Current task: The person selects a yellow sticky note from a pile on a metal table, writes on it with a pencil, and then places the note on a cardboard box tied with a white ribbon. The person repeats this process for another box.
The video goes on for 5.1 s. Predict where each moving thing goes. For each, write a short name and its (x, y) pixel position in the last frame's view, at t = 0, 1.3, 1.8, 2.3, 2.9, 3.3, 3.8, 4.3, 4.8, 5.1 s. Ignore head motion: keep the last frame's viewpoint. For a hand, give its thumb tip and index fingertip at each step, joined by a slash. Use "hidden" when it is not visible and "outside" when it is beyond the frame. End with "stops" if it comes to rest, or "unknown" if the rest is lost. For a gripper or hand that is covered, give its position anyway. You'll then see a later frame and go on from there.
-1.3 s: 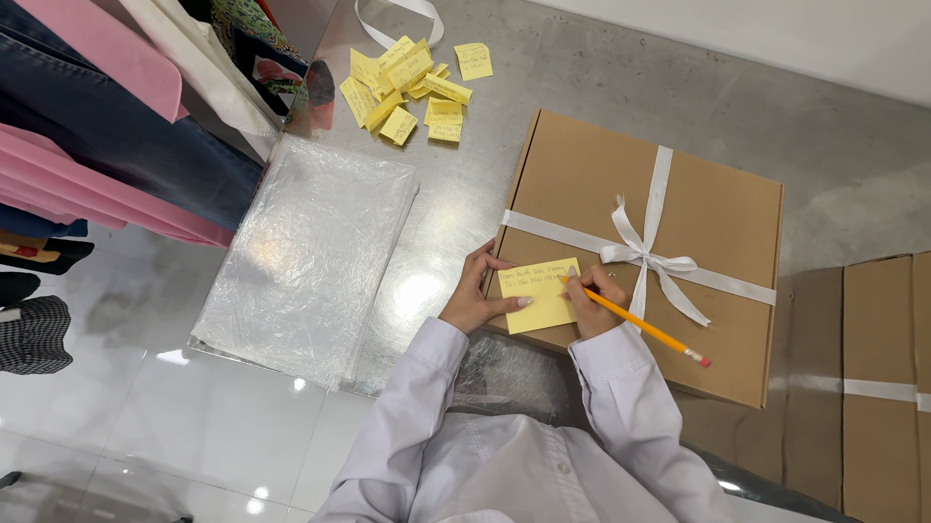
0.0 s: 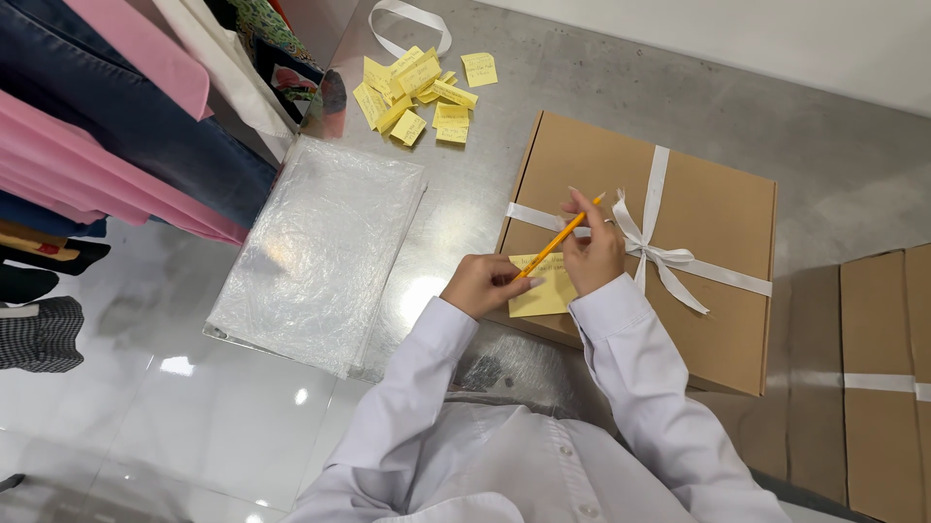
orange pencil with eraser: (560, 238) (422, 149) stops
yellow sticky note with handwriting: (541, 286) (541, 282) (539, 275) (538, 263) (576, 238) (647, 220) (623, 218) (605, 225) (577, 237) (617, 276)
yellow sticky note pad: (541, 289) (541, 289) (541, 289) (541, 289) (541, 289) (541, 289) (549, 302) (448, 176) (415, 184) (415, 184)
left hand: (534, 283)/(524, 281) (450, 198)/(461, 205) (526, 289)/(512, 240) (534, 277)/(510, 257) (539, 277)/(507, 252) (540, 283)/(531, 240) (518, 331)/(552, 279) (407, 195)/(427, 182) (516, 202)/(536, 221) (619, 246)/(618, 229)
right hand: (565, 230)/(573, 193) (557, 297)/(552, 290) (555, 282)/(554, 286) (557, 267)/(558, 272) (600, 237)/(606, 240) (656, 226)/(662, 233) (644, 231)/(639, 229) (626, 240)/(621, 235) (603, 279)/(603, 261) (639, 298)/(630, 284)

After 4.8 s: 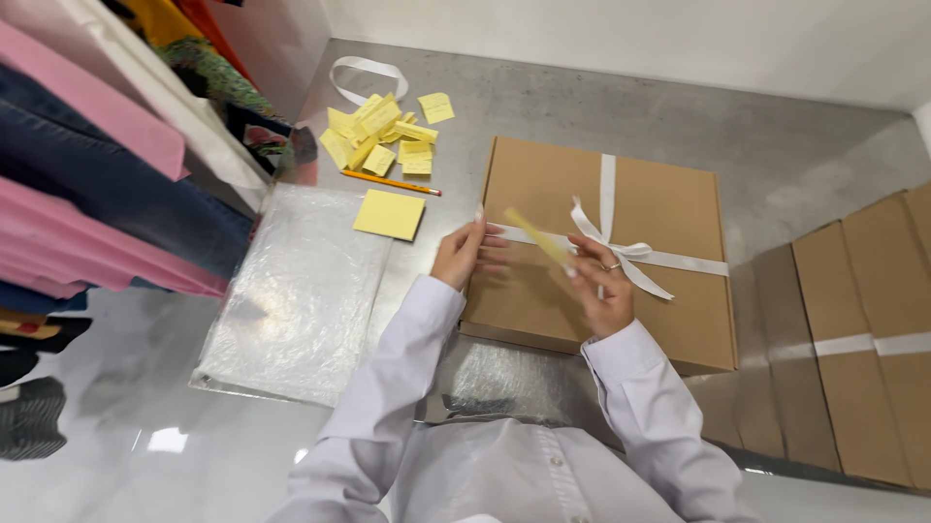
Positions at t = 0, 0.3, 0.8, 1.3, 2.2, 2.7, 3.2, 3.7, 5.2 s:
yellow sticky note with handwriting: (540, 240) (582, 270) (672, 304) (690, 225) (677, 262) (681, 257) (683, 265) (683, 266) (688, 259)
left hand: (480, 215)/(502, 231) (578, 242)/(575, 227) (659, 275)/(669, 261) (653, 270)/(652, 247) (625, 251)/(632, 232) (666, 271)/(676, 263) (656, 261)/(666, 249) (664, 273)/(675, 251) (620, 249)/(604, 205)
right hand: (568, 274)/(565, 257) (602, 287)/(592, 274) (698, 281)/(707, 274) (725, 226)/(740, 219) (711, 245)/(714, 239) (711, 246)/(715, 242) (711, 247)/(714, 245) (708, 248)/(714, 243) (759, 272)/(796, 260)

